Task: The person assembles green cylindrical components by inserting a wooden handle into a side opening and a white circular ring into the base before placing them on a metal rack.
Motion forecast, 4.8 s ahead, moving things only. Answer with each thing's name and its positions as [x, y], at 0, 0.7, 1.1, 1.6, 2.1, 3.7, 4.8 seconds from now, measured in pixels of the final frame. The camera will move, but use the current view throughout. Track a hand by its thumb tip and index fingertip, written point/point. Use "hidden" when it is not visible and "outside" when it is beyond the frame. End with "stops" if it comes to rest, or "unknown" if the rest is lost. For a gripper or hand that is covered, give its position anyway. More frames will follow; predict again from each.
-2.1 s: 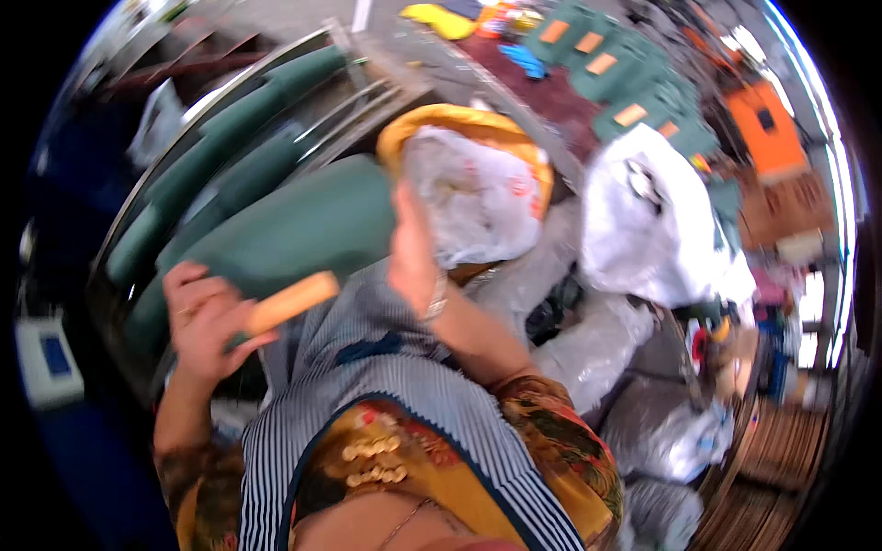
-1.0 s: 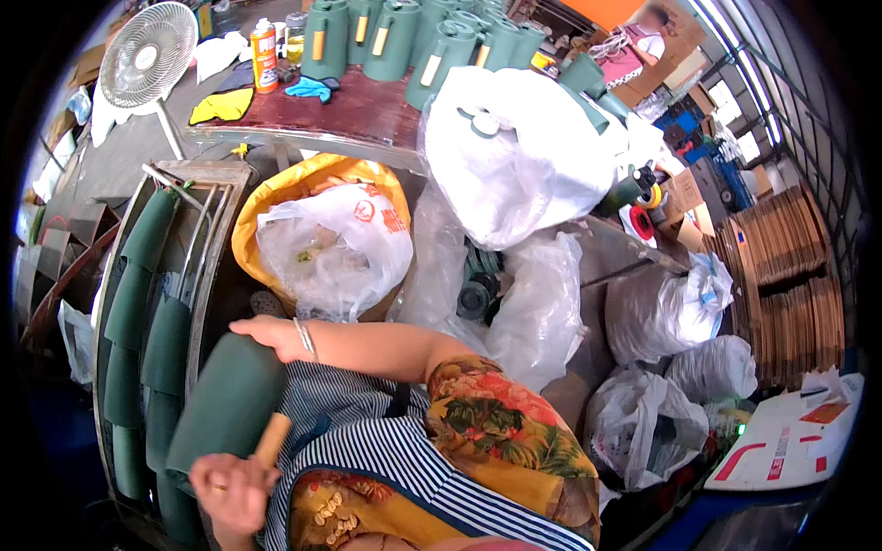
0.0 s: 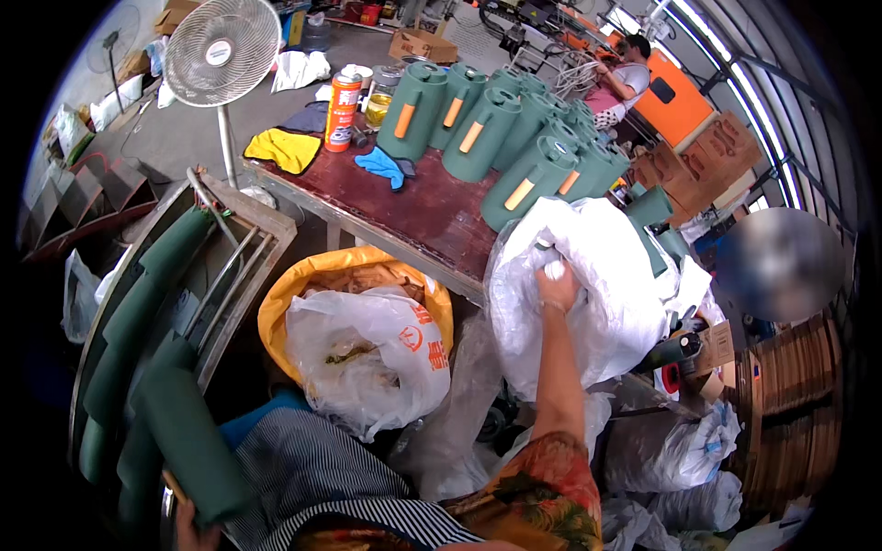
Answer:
green jug with wooden handle: [193, 441] [148, 459] [135, 463] [132, 455] [125, 413] [463, 179] [463, 179]
green and white jug lid: [554, 269] [180, 454] [169, 456] [165, 444] hidden hidden hidden
clear plastic bag with flatbread: [358, 383] [358, 383] [358, 383] [358, 383] [358, 383] [358, 383] [378, 407]
left hand: [185, 502]/[190, 479] [173, 476]/[188, 454] [162, 482]/[175, 464] [165, 469]/[172, 452] [204, 457]/[197, 455] unknown
right hand: [540, 275]/[569, 262] [215, 472]/[158, 432] [196, 454]/[149, 460] [169, 459]/[143, 382] [214, 418]/[205, 424] [448, 254]/[457, 236] [431, 401]/[429, 386]

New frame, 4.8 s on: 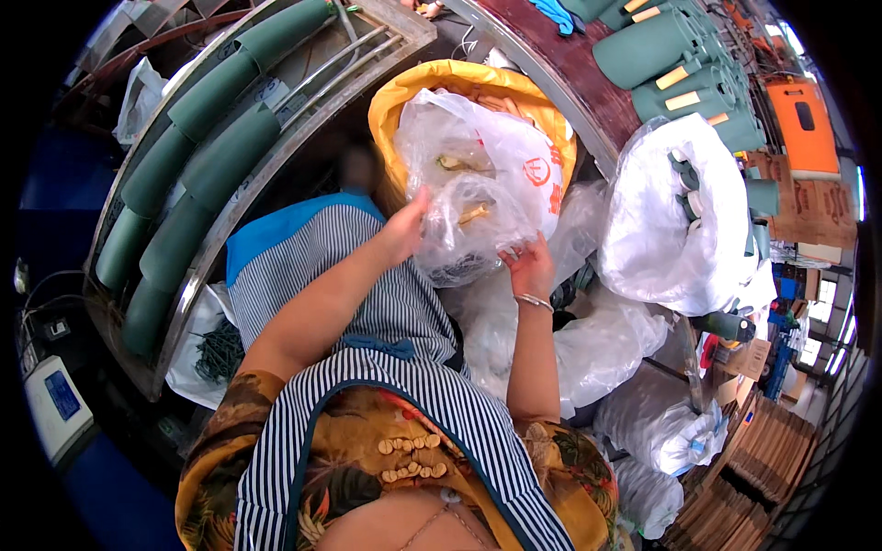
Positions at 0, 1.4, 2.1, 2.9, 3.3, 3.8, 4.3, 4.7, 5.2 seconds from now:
clear plastic bag with flatbread: [471, 227] [443, 275] [418, 446] [469, 458] [468, 453] [507, 460] [469, 453] [451, 432] [370, 274]
left hand: [432, 198]/[447, 203] [416, 302]/[432, 273] [342, 407]/[361, 385] [365, 488]/[388, 467] [368, 507]/[394, 487] outside [341, 525]/[389, 492] [353, 500]/[392, 468] [363, 237]/[377, 208]
right hand: [527, 242]/[527, 225] [502, 246]/[495, 214] [455, 266]/[444, 238] [407, 272]/[408, 247] [401, 280]/[402, 254] [414, 304]/[407, 275] [434, 336]/[419, 303] [401, 337]/[383, 303] [396, 293]/[402, 243]

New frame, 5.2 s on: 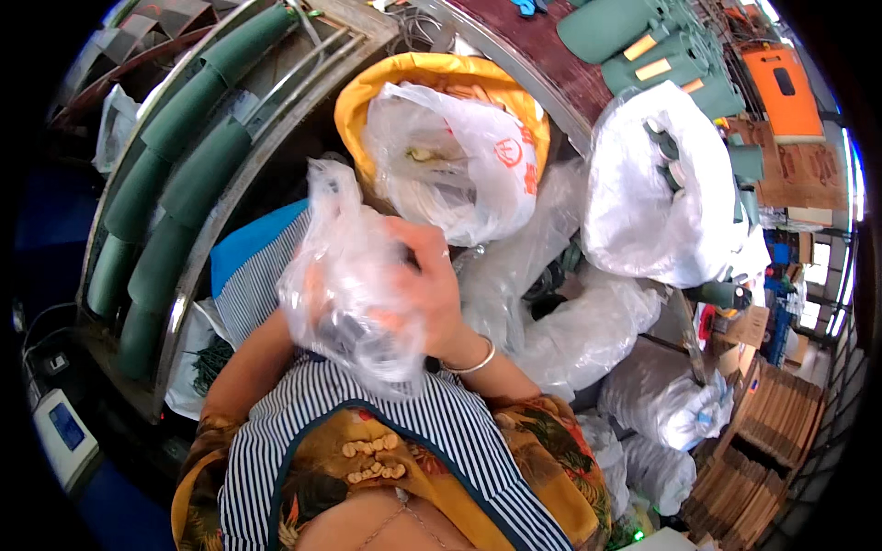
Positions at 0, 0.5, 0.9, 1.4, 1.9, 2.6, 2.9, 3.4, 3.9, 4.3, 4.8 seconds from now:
clear plastic bag with flatbread: [351, 282] [426, 195] hidden hidden hidden hidden hidden hidden hidden hidden hidden
left hand: [341, 245]/[353, 215] [401, 213]/[391, 195] [394, 171]/[385, 174] [400, 162]/[401, 132] [397, 173]/[400, 137] [395, 179]/[395, 140] [389, 176]/[386, 136] [390, 179]/[384, 138] stops
right hand: [375, 299]/[376, 248] [459, 211]/[455, 207] [444, 197]/[444, 187] [452, 153]/[456, 151] [439, 164]/[434, 157] [424, 165]/[420, 156] [427, 165]/[423, 157] [423, 172]/[418, 164] [429, 160]/[423, 159] [435, 166]/[427, 164] [437, 173]/[428, 171]

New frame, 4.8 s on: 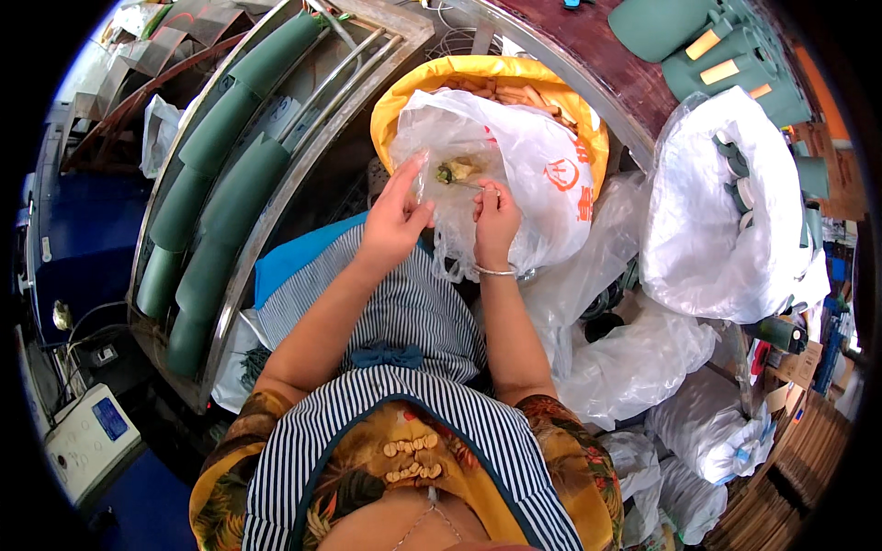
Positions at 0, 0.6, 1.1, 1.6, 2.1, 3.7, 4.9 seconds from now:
thin skewer: [471, 185] [483, 190] [464, 194] [474, 195] [524, 186] [489, 170] hidden
left hand: [429, 207]/[423, 162] [428, 208]/[422, 162] [428, 210]/[422, 165] [427, 211]/[414, 164] [418, 209]/[408, 167] [417, 189]/[408, 156] [337, 454]/[328, 464]
right hand: [487, 188]/[477, 185] [506, 195]/[496, 191] [482, 199]/[477, 192] [498, 200]/[487, 196] [583, 193]/[562, 191] [508, 174]/[504, 173] [306, 327]/[289, 330]

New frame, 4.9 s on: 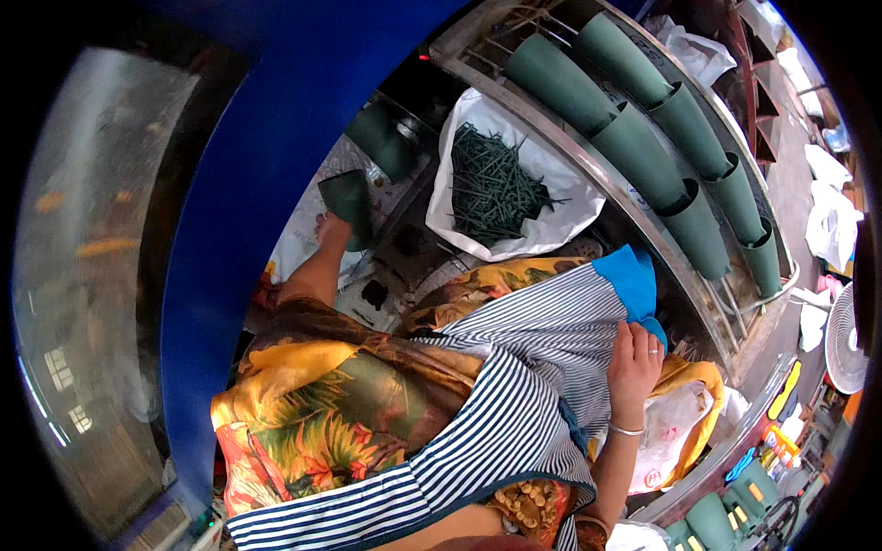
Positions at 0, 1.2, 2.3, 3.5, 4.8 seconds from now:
green jug body: [347, 209] [446, 187] [508, 185] [755, 304] [740, 307]
green jug body: [697, 231] [697, 231] [697, 231] [697, 231] [741, 257]
left hand: [345, 223]/[328, 209] [389, 156]/[402, 164] [475, 164]/[489, 172] [747, 282]/[738, 274] [759, 250]/[765, 219]
right hand: [625, 338]/[628, 322] [522, 299]/[521, 256] [556, 254]/[586, 211] [604, 380]/[612, 379] [611, 372]/[613, 377]

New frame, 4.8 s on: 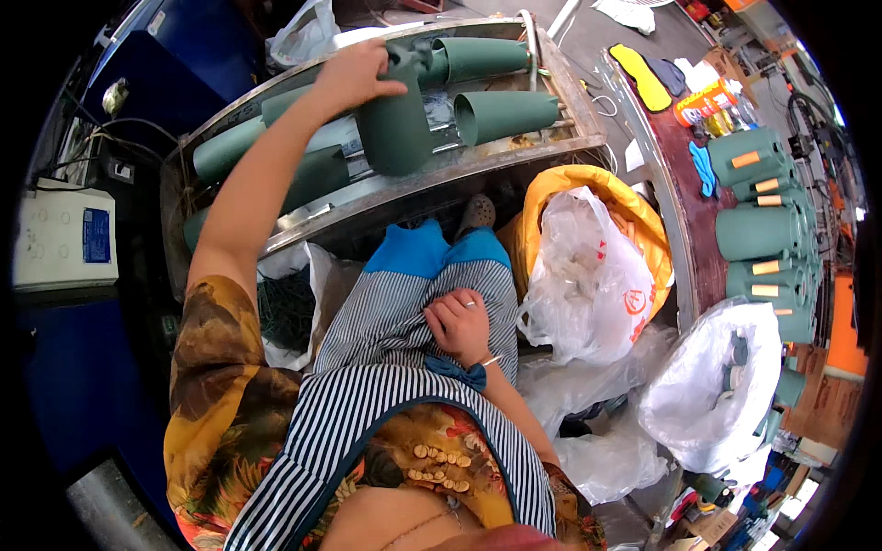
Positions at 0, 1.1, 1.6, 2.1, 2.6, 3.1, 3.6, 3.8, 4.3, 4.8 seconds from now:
green jug body: [394, 117] [416, 142] [409, 156] [349, 191] [340, 150] [368, 239] [367, 241] [357, 230] [483, 205] [445, 189]
blue cloth: [703, 168] [699, 165] [494, 114] [312, 218] [382, 201] [423, 144] [503, 173] [525, 182] [416, 234] [711, 205]
left hand: [399, 89]/[373, 71] [423, 114]/[416, 79] [429, 125]/[424, 110] [316, 223]/[303, 218] [304, 239]/[294, 227] [286, 230]/[311, 234] [303, 235]/[305, 218] [335, 253]/[323, 228] [393, 221]/[389, 198] [393, 186]/[389, 168]
right hand: [429, 313]/[437, 312] [691, 182]/[703, 170] [510, 119]/[512, 108] [330, 254]/[323, 223] [397, 160]/[374, 155] [447, 128]/[419, 103] [479, 211]/[469, 189] [539, 151]/[529, 140] [418, 223]/[418, 208] [672, 189]/[679, 188]

